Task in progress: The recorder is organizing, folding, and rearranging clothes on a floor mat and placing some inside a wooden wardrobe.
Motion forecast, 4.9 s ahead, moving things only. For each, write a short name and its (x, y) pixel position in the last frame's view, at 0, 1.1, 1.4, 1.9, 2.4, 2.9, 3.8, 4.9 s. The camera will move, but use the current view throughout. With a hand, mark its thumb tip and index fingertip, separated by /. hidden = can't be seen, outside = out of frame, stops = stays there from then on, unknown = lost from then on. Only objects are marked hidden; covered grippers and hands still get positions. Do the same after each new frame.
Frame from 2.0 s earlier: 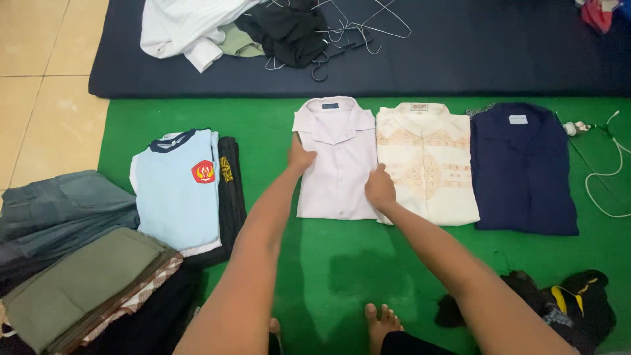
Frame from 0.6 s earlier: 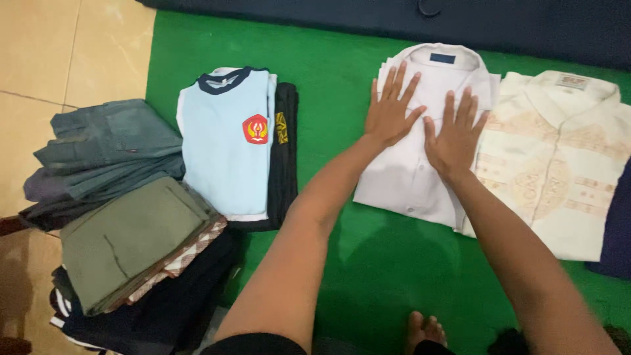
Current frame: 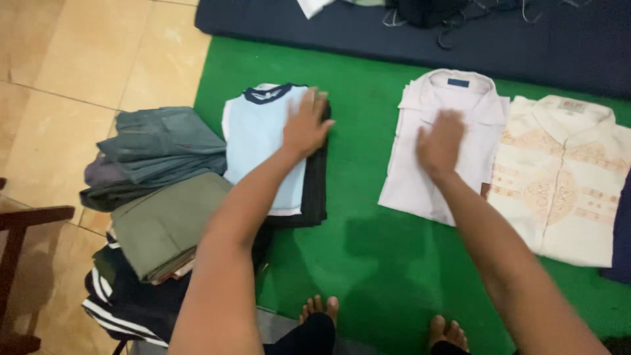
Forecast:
light blue T-shirt with red badge: (264, 148) (275, 138) (300, 138) (332, 136) (443, 152) (446, 150) (449, 143) (449, 143)
left hand: (332, 123)/(320, 92) (246, 101)/(244, 99) (283, 118)/(279, 121) (316, 120)/(317, 118) (418, 138)/(415, 126) (411, 151)/(402, 141) (449, 168)/(447, 143) (310, 131)/(287, 111)
right hand: (419, 129)/(443, 110) (309, 109)/(315, 112) (337, 121)/(339, 126) (365, 117)/(363, 114) (486, 150)/(486, 143) (481, 168)/(490, 167) (449, 170)/(464, 152) (379, 151)/(388, 139)

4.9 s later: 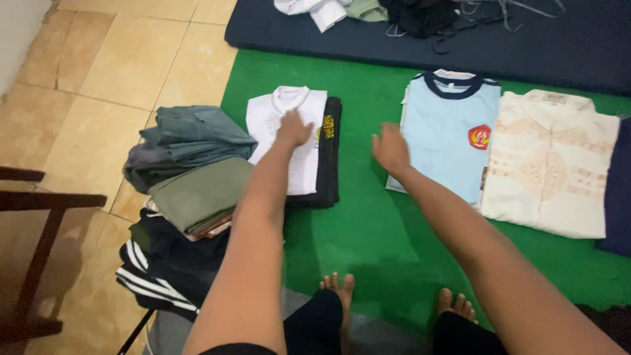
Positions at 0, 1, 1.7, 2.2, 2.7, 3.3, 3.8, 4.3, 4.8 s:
white shirt with gray embroidery: (288, 141) (278, 125) (300, 119) (312, 121) (317, 122) (383, 121) (490, 188) (543, 201) (544, 177)
left hand: (313, 124)/(293, 107) (263, 125)/(242, 123) (277, 130)/(259, 112) (271, 119)/(261, 119) (278, 113)/(266, 111) (344, 113)/(348, 85) (449, 170)/(460, 143) (520, 181)/(504, 164) (520, 135)/(517, 126)
right hand: (375, 135)/(383, 125) (283, 134)/(297, 135) (321, 113)/(326, 109) (330, 105)/(337, 111) (333, 102)/(335, 104) (413, 112)/(415, 106) (537, 179)/(539, 169) (596, 196)/(602, 200) (602, 158)/(601, 156)

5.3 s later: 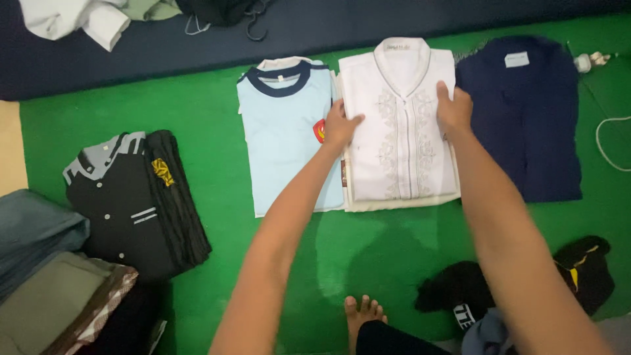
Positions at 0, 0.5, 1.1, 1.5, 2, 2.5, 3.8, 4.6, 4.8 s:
white shirt with gray embroidery: (400, 123) (395, 146) (397, 164) (219, 80) stops
black shirt with gray collar: (123, 207) (123, 207) (123, 207) (123, 207) (123, 207) (123, 207) (46, 137) (59, 129) (58, 135)
left hand: (361, 117)/(345, 100) (371, 187)/(353, 173) (361, 222)/(357, 195) (394, 230)/(384, 200) (345, 210)/(325, 182) (273, 167)/(232, 135) outside (5, 158)/outside outside
right hand: (439, 83)/(442, 92) (427, 149)/(448, 151) (442, 203)/(451, 206) (395, 221)/(403, 193) (346, 201)/(344, 171) (291, 152)/(296, 112) outside/(6, 120) (0, 131)/outside (6, 134)/outside

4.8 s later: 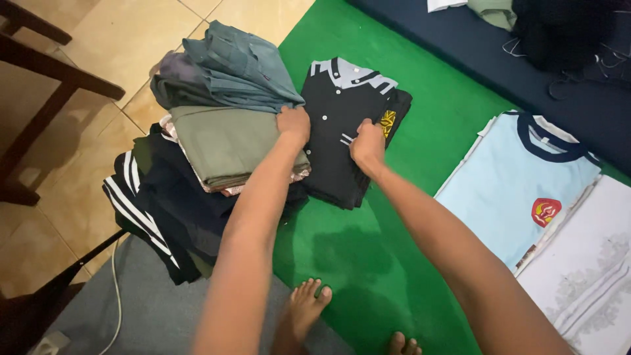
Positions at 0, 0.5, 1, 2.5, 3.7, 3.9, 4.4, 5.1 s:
black shirt with gray collar: (340, 130) (313, 162) (326, 139) (322, 169) (344, 208) (346, 207) (363, 225) outside
left hand: (301, 122)/(296, 113) (286, 144)/(273, 131) (302, 122)/(288, 116) (304, 153)/(277, 156) (335, 246)/(316, 249) (324, 236)/(306, 228) (334, 177)/(313, 169) (533, 276)/(541, 249)
right hand: (361, 138)/(363, 129) (334, 157)/(345, 155) (356, 145)/(370, 136) (329, 221)/(326, 215) (383, 183)/(399, 174) (380, 181)/(387, 180) (388, 172)/(398, 172) (599, 317)/(612, 316)

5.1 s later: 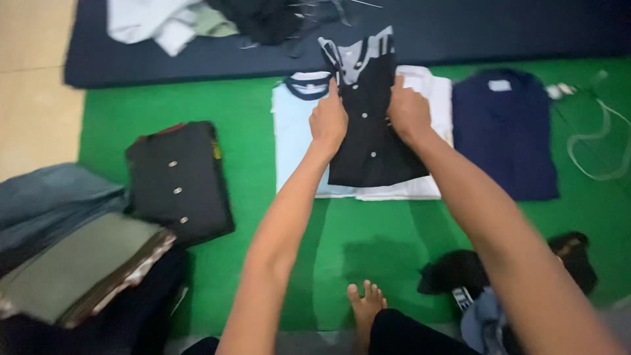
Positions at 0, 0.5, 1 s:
black shirt with gray collar: (368, 113) (413, 135) (410, 124)
left hand: (339, 101)/(331, 80) (388, 131)/(372, 115) (377, 128)/(366, 122)
right hand: (393, 92)/(400, 86) (449, 126)/(457, 123) (447, 115)/(452, 118)

